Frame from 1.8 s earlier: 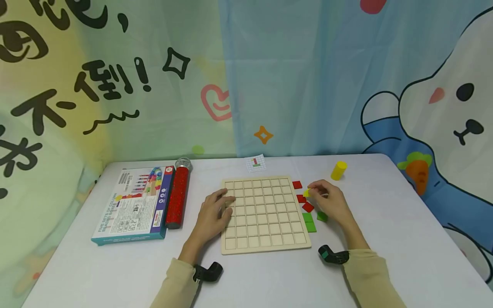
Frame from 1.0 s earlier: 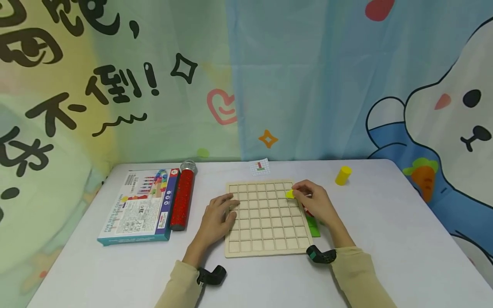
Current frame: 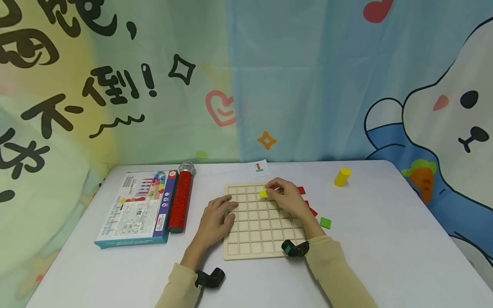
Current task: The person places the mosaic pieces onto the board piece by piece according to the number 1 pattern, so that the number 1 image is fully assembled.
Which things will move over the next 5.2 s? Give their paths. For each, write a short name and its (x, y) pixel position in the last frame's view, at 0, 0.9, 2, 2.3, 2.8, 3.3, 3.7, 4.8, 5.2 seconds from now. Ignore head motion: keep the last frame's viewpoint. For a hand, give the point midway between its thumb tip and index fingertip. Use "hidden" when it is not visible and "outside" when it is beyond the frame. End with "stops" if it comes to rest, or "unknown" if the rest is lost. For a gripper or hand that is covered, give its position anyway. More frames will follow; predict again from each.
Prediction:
yellow triangular tile: (264, 194) (252, 197) stops
red square tile: (301, 190) (301, 190) (301, 190) (301, 190) (301, 190) (301, 190) (300, 191) (296, 184) (285, 186)
right hand: (272, 188) (259, 191) (260, 193) (269, 187) (292, 181) (306, 184) (305, 189) (301, 184) (291, 185)

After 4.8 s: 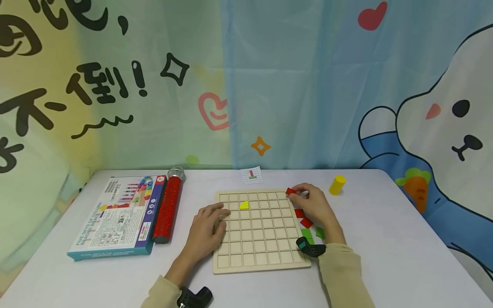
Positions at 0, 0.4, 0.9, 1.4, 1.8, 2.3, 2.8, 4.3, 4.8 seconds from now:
red square tile: (291, 192) (280, 193) (271, 196) (264, 198) (258, 201) (255, 203) stops
right hand: (296, 191) (285, 192) (277, 195) (269, 197) (264, 199) (261, 200) (260, 202) (264, 198) (285, 201)

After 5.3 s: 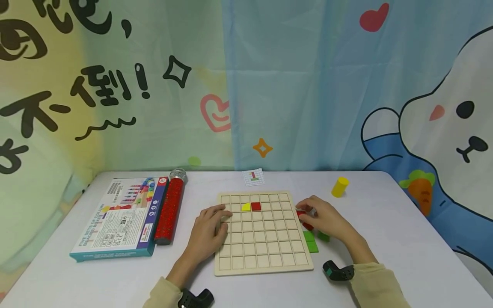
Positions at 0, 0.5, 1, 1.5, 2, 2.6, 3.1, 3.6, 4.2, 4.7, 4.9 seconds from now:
red square tile: (301, 215) (302, 214) (304, 211) (298, 208) (287, 207) (272, 208) (262, 211) (259, 215) stops
right hand: (302, 210) (303, 213) (305, 211) (299, 209) (289, 207) (275, 209) (265, 211) (261, 213) stops

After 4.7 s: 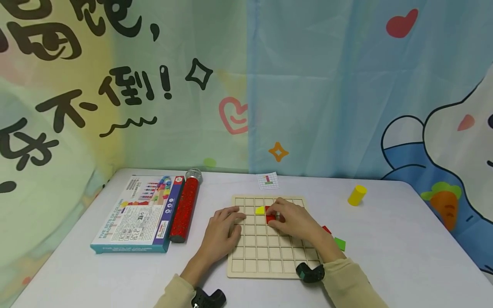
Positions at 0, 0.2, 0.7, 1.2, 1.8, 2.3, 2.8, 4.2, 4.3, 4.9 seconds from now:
red square tile: (327, 229) (327, 229) (327, 229) (327, 229) (327, 229) (325, 232) (323, 227) (303, 223) (301, 223) (289, 223)
right hand: (273, 218) (274, 218) (286, 211) (311, 214) (325, 223) (327, 229) (328, 227) (307, 223) (305, 223) (294, 223)

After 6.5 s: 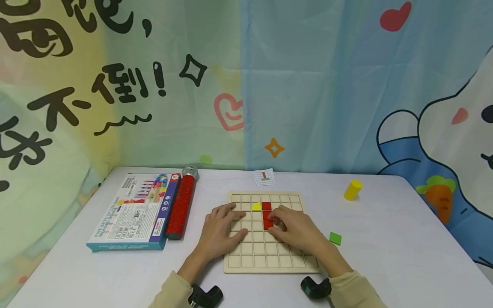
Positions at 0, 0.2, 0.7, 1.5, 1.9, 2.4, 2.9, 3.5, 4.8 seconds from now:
right hand: (274, 223) (275, 223) (275, 224) (285, 221) (300, 220) (312, 219) (326, 223) (336, 235) (333, 234)

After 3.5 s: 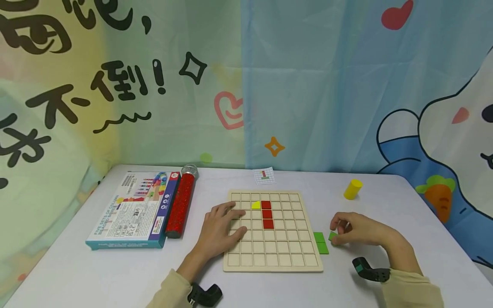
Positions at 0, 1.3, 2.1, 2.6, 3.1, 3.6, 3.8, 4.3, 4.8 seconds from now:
green square tile: (334, 236) (329, 233) (317, 231) (309, 227) (302, 228) (302, 228) (302, 226) (294, 223) (288, 223)
right hand: (335, 234) (332, 233) (319, 229) (311, 226) (303, 228) (308, 227) (308, 226) (300, 224) (294, 223)

